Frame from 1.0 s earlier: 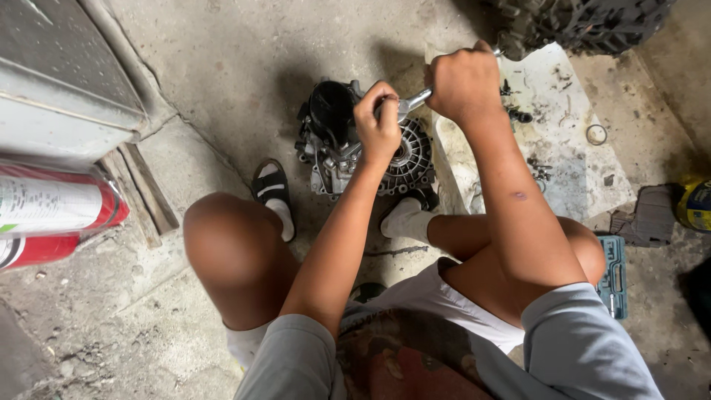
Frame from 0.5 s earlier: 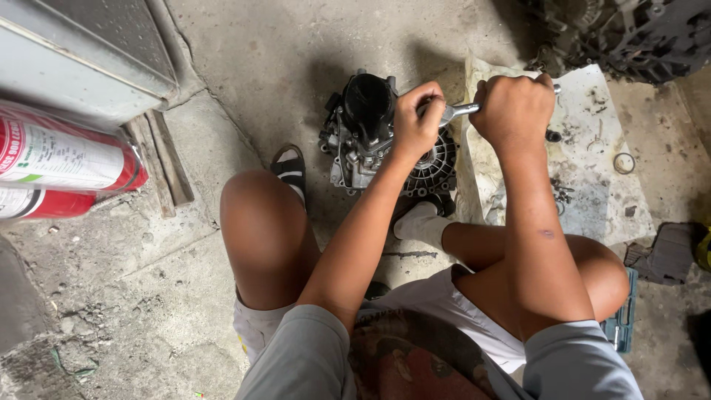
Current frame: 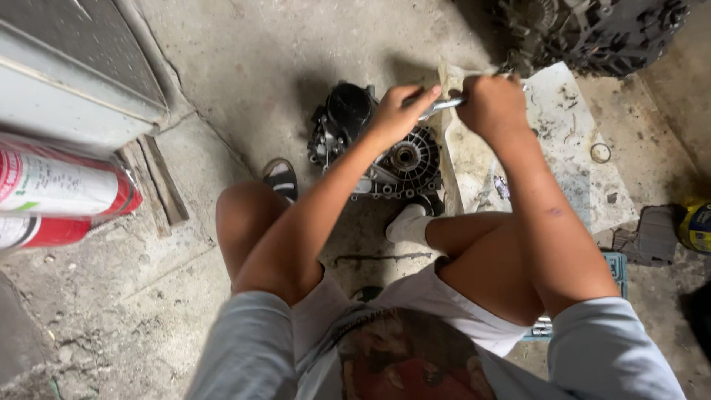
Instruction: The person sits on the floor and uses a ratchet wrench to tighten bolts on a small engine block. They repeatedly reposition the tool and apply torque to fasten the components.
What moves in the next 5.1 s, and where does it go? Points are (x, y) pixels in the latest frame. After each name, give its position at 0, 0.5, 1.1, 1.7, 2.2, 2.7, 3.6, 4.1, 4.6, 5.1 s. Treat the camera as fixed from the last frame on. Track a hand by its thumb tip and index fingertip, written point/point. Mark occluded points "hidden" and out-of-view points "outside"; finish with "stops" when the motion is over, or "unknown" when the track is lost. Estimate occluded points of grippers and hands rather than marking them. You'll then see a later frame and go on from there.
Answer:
chrome ratchet wrench: (464, 100) (432, 109) (397, 100) (390, 123) (386, 125) (374, 70) (350, 122) (378, 76) (377, 74) (386, 72)
left hand: (433, 87)/(430, 108) (391, 93)/(390, 112) (345, 84)/(353, 102) (335, 70)/(349, 95) (339, 69)/(351, 96) (363, 86)/(368, 98) (342, 76)/(343, 83) (346, 90)/(347, 95) (351, 93)/(350, 112) (346, 83)/(347, 106)
right hand: (457, 92)/(467, 103) (424, 111)/(432, 107) (392, 110)/(404, 105) (378, 132)/(395, 127) (384, 136)/(395, 135) (397, 66)/(378, 54) (352, 124)/(362, 112) (363, 101)/(363, 83) (377, 93)/(372, 76) (396, 83)/(378, 67)

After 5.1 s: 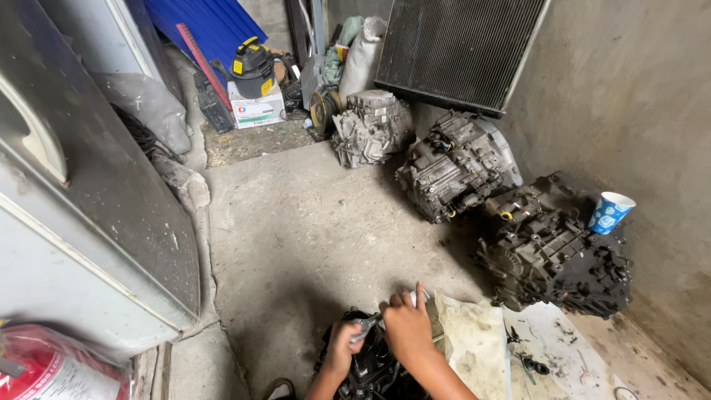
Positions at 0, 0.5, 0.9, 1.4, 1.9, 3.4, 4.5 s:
chrome ratchet wrench: (389, 312) (383, 341) (356, 376) (386, 323) (377, 310) (364, 373) (385, 352)
left hand: (356, 319)/(355, 338) (352, 324)/(350, 333) (355, 321)/(356, 328) (358, 317)/(356, 332) (357, 317)/(353, 334) (341, 315)/(351, 325) (348, 315)/(353, 328)
right hand: (397, 322)/(383, 308) (386, 353)/(379, 346) (369, 386)/(372, 373) (370, 337)/(370, 324) (374, 326)/(373, 317) (371, 392)/(379, 382) (387, 369)/(387, 366)

